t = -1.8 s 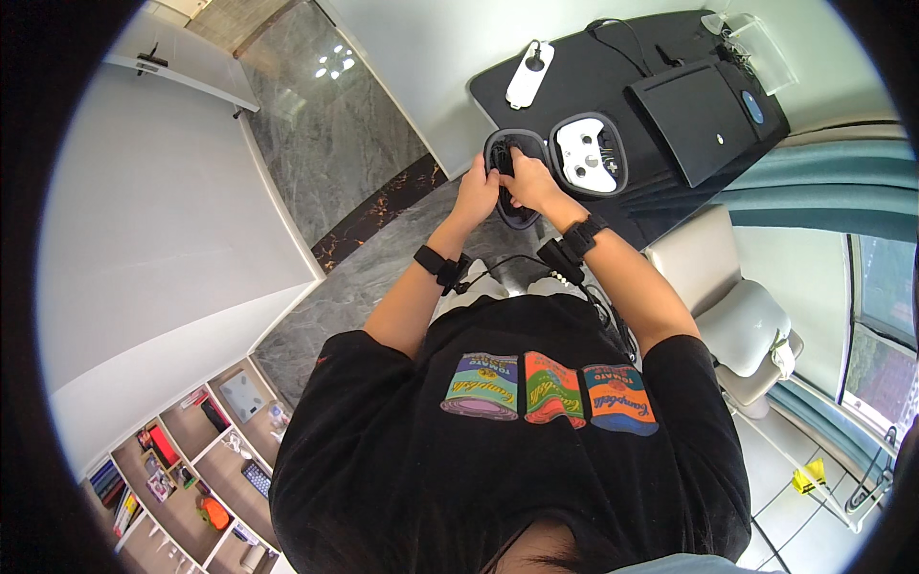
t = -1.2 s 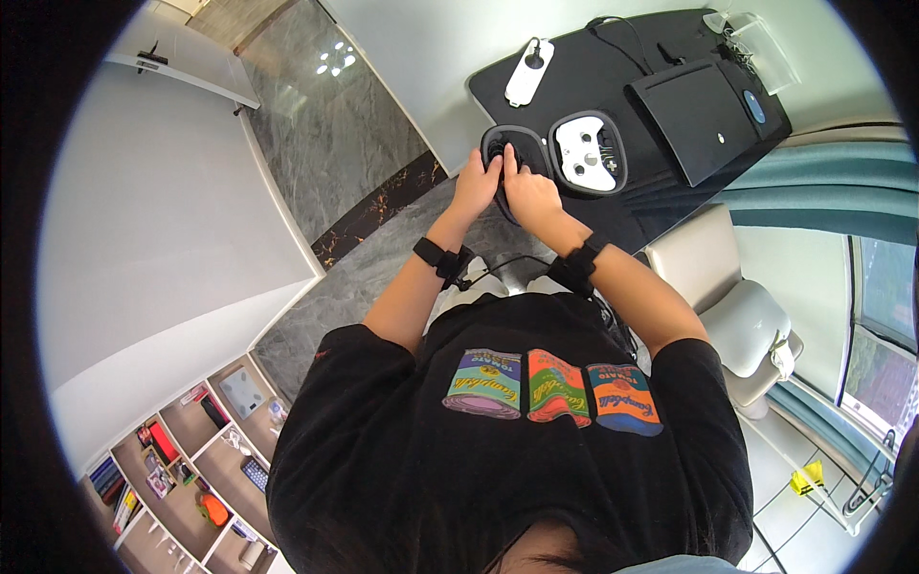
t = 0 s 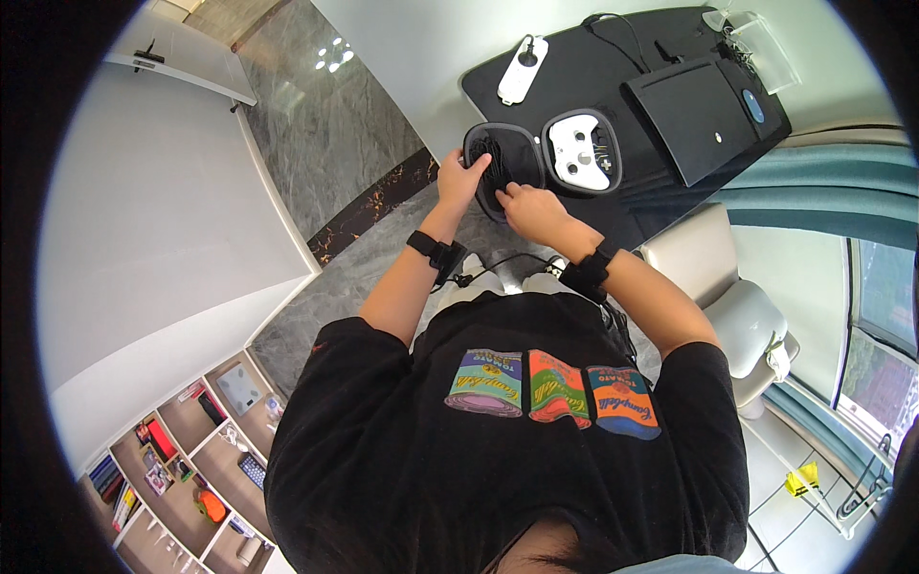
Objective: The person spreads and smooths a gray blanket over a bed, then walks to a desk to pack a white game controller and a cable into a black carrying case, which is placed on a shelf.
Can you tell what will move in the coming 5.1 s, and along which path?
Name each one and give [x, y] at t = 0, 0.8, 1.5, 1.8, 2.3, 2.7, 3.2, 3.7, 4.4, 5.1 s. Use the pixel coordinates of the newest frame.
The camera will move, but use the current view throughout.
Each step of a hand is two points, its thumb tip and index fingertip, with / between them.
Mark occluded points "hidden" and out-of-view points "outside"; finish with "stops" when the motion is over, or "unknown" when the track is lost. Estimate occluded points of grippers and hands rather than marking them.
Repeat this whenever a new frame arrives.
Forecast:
black carrying case: [543, 159] [574, 147] [577, 152] [575, 153] [575, 152] [584, 158] [586, 169] [587, 172] [585, 177] [583, 196]
left hand: [488, 161]/[473, 153] [536, 143]/[524, 129] [575, 180]/[576, 140] [571, 173]/[570, 137] [556, 192]/[545, 174] [547, 181]/[538, 169] [559, 210]/[551, 208] [541, 197]/[533, 196] [529, 165]/[520, 164] [532, 215]/[525, 213]
right hand: [514, 209]/[503, 189] [531, 171]/[547, 125] [579, 169]/[605, 132] [580, 168]/[607, 131] [581, 169]/[603, 133] [576, 166]/[601, 128] [559, 186]/[578, 131] [564, 196]/[567, 134] [574, 203]/[565, 141] [556, 229]/[555, 168]

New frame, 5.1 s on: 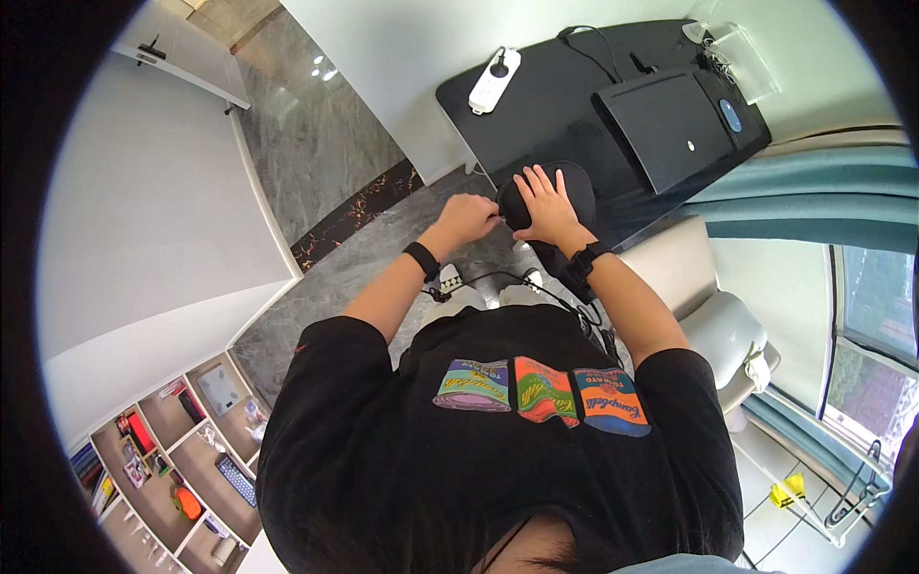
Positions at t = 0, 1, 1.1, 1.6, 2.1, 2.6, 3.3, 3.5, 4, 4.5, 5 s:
left hand: [497, 220]/[490, 219] [504, 232]/[497, 230] [505, 236]/[500, 232] [503, 199]/[497, 195] [506, 241]/[500, 238] [490, 209]/[482, 207] [524, 248]/[517, 247] [522, 246]/[513, 245] [507, 220]/[499, 220] [510, 177]/[497, 177] [516, 210]/[508, 209]
right hand: [520, 235]/[521, 175] [520, 216]/[564, 164] [520, 226]/[551, 166] [536, 241]/[523, 178] [515, 245]/[519, 178] [531, 256]/[519, 194] [540, 206]/[543, 163] [520, 188]/[542, 154] [514, 199]/[525, 172] [515, 208]/[526, 163] [589, 172]/[592, 159]

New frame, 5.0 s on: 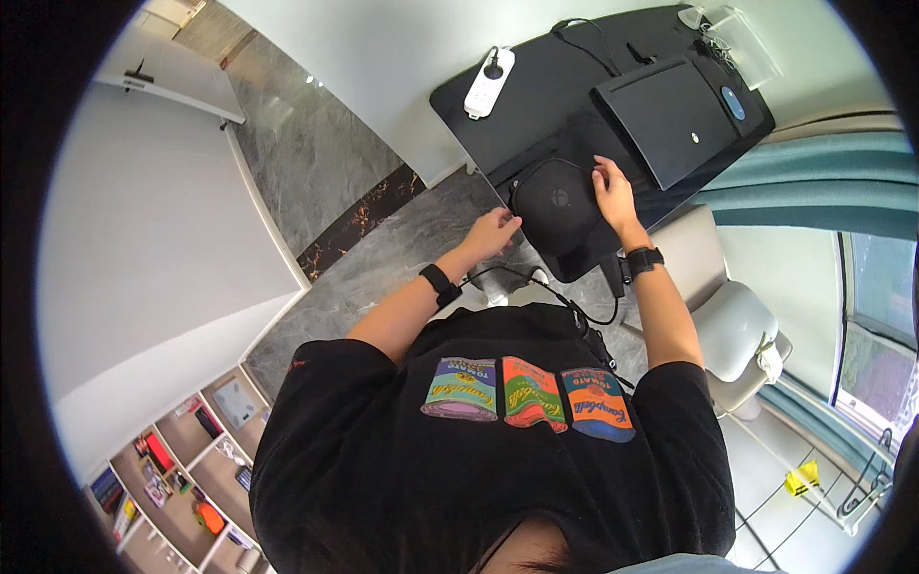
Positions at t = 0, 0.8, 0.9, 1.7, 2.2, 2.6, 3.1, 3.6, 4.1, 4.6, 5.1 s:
black carrying case: [557, 205] [487, 322] [450, 365] [326, 526] [259, 505] [229, 494] [195, 460] [185, 444] [193, 434] stops
left hand: [520, 217]/[512, 215] [479, 294]/[445, 287] [448, 326]/[419, 318] [337, 504]/[338, 499] [276, 493]/[287, 492] [245, 484]/[257, 483] [211, 450]/[222, 451] [205, 432]/[214, 435] [215, 413]/[222, 432] stops
right hand: [592, 172]/[595, 159] [494, 259]/[499, 217] [461, 288]/[459, 240] [315, 485]/[298, 457] [256, 475]/[249, 452] [231, 468]/[227, 446] [199, 437]/[199, 418] [193, 425]/[193, 410] [200, 420]/[193, 409] [213, 413]/[201, 410] [209, 415]/[213, 403]

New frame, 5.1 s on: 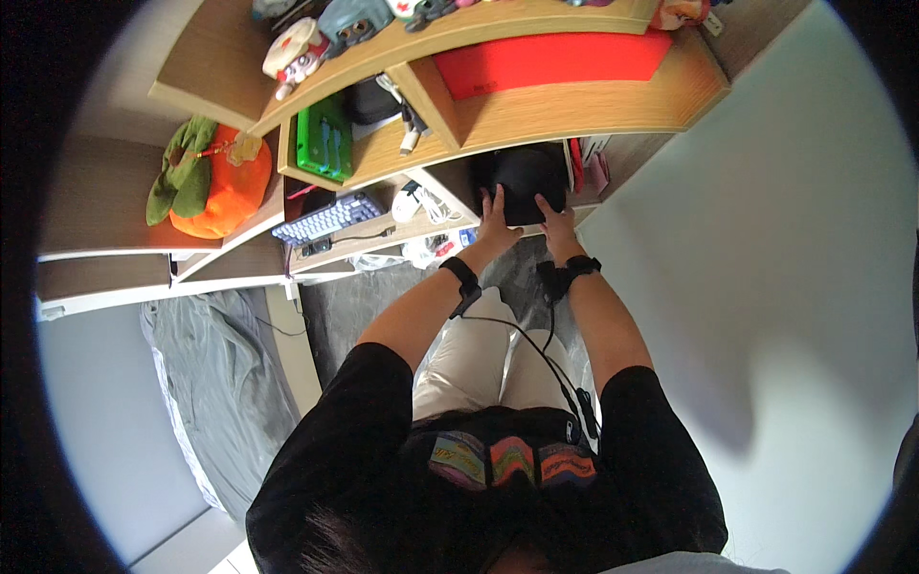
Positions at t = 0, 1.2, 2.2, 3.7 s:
black carrying case: [524, 185] [539, 242] [516, 178] [467, 363]
left hand: [520, 228]/[499, 185] [536, 261]/[508, 234] [510, 175]/[507, 166] [430, 543]/[436, 533]
right hand: [540, 194]/[553, 197] [572, 251]/[578, 240] [521, 165]/[553, 168] outside/[567, 572]

